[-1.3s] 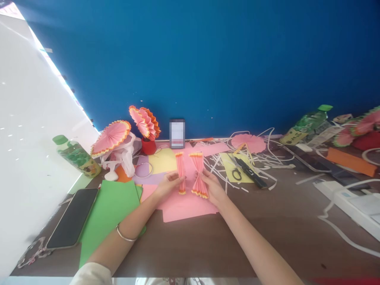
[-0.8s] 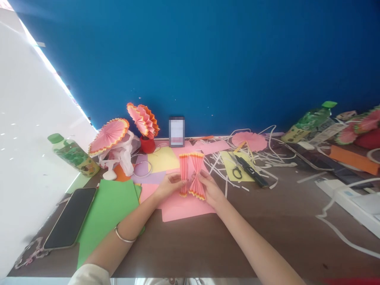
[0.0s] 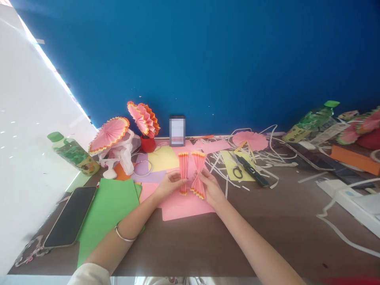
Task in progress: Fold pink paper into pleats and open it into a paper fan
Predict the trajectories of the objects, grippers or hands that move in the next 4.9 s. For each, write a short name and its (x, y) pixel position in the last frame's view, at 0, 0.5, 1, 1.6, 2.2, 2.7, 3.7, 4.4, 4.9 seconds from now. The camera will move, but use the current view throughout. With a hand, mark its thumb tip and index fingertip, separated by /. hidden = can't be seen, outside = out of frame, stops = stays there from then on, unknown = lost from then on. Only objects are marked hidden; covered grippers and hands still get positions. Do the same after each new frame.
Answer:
right hand: (209, 170)/(209, 169) (207, 171)/(206, 169) (205, 172)/(202, 168) (204, 173)/(202, 170) stops

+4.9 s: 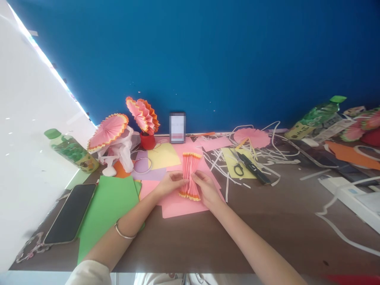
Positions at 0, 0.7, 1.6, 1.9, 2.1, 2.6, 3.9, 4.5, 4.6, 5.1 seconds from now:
pleated pink paper with orange and yellow edges: (186, 174) (188, 178) (186, 176) (186, 176) (184, 174) (187, 177) (193, 182) hidden hidden hidden
pleated pink paper with orange and yellow edges: (193, 177) (192, 179) (197, 179) (198, 180) (200, 180) (198, 181) (198, 183) (199, 173) (199, 174) (197, 178)
left hand: (200, 179)/(203, 174) (200, 179)/(206, 176) (200, 179)/(204, 176) (200, 179)/(203, 177) (200, 178)/(202, 176) (202, 181)/(205, 176) (205, 181)/(211, 187) (206, 183)/(209, 185) (206, 184)/(208, 186) (206, 181)/(209, 188)
right hand: (203, 172)/(202, 169) (202, 173)/(203, 172) (203, 174)/(203, 168) (203, 173)/(204, 168) (204, 173)/(205, 169) (202, 173)/(204, 169) (217, 170)/(205, 168) (211, 177)/(216, 161) (208, 177)/(217, 161) (210, 171)/(212, 169)

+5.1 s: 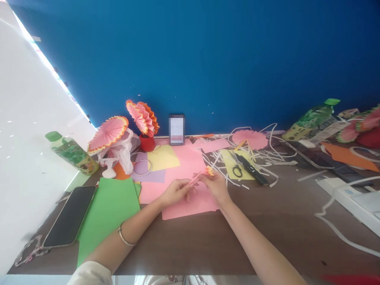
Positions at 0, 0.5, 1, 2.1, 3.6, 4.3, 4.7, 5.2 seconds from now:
pleated pink paper with orange and yellow edges: hidden hidden hidden hidden (187, 171) (181, 184) stops
pleated pink paper with orange and yellow edges: (196, 180) (189, 186) (199, 182) (202, 174) (198, 174) (196, 185) stops
left hand: (205, 182)/(208, 189) (205, 178)/(206, 184) (210, 192)/(209, 195) (204, 185)/(205, 190) (191, 168)/(193, 168) (195, 169)/(195, 172) stops
right hand: (209, 173)/(211, 171) (208, 171)/(210, 172) (218, 166)/(221, 170) (224, 165)/(227, 164) (217, 167)/(216, 162) (208, 173)/(207, 169) (210, 173)/(209, 168) (203, 181)/(204, 170)

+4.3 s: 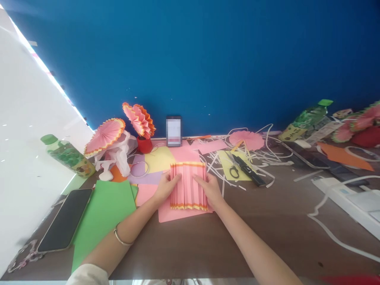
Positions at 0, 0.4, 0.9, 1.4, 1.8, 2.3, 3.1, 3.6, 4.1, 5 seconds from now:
pleated pink paper with orange and yellow edges: (178, 185) (177, 185) (177, 186) (179, 187) (179, 191) (180, 194) (182, 195) (180, 193) (181, 193) (179, 188)
pleated pink paper with orange and yellow edges: (192, 186) (192, 186) (191, 187) (192, 187) (192, 192) (192, 194) (192, 195) (191, 193) (191, 193) (189, 190)
left hand: (191, 171)/(192, 173) (190, 170)/(191, 173) (192, 172)/(193, 172) (192, 171)/(195, 171) (194, 170)/(196, 174) (194, 169)/(197, 177) (193, 170)/(196, 175) (195, 172)/(193, 169) (193, 173)/(188, 161) (191, 171)/(192, 166)
right hand: (205, 174)/(204, 170) (207, 174)/(206, 169) (199, 182)/(200, 172) (201, 177)/(201, 170) (200, 176)/(202, 170) (199, 174)/(198, 173) (200, 174)/(197, 173) (200, 174)/(200, 172) (197, 177)/(199, 172) (201, 174)/(200, 167)

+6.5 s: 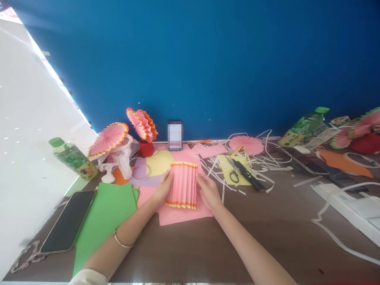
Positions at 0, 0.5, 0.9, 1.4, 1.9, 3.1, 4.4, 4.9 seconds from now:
pleated pink paper with orange and yellow edges: (186, 186) (187, 187) (184, 191) (185, 191) (184, 193) (189, 188) (188, 190) (190, 195)
left hand: (185, 170)/(189, 167) (190, 174)/(189, 169) (194, 178)/(197, 172) (192, 176)/(197, 173) (201, 201)/(200, 175) (200, 184)/(200, 183) (197, 189)/(202, 188) (199, 194)/(206, 191)
right hand: (208, 173)/(205, 171) (208, 175)/(205, 173) (200, 185)/(198, 179) (200, 188)/(197, 176) (198, 188)/(199, 185) (201, 183)/(201, 179) (201, 182)/(201, 178) (202, 180)/(203, 176)

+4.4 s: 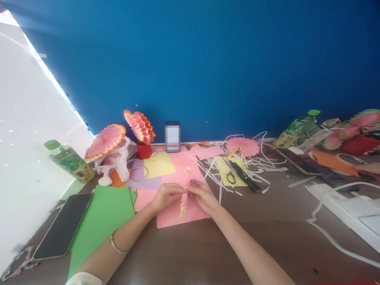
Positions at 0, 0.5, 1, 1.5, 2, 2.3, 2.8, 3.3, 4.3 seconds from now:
pleated pink paper with orange and yellow edges: (185, 192) (187, 197) (181, 182) (180, 182) (180, 185) (180, 183) (182, 181) (184, 181) (186, 181)
left hand: (194, 191)/(199, 190) (196, 195)/(203, 192) (186, 176)/(190, 183) (181, 175)/(186, 179) (186, 185)/(186, 190) (186, 184)/(192, 191) (191, 184)/(192, 186) (191, 186)/(192, 185) (192, 188)/(196, 185)
right hand: (199, 184)/(199, 180) (199, 182)/(200, 177) (200, 184)/(200, 177) (196, 188)/(198, 177) (202, 179)/(200, 180) (202, 179)/(200, 181) (201, 184)/(206, 168) (197, 190)/(200, 174) (203, 183)/(202, 180)

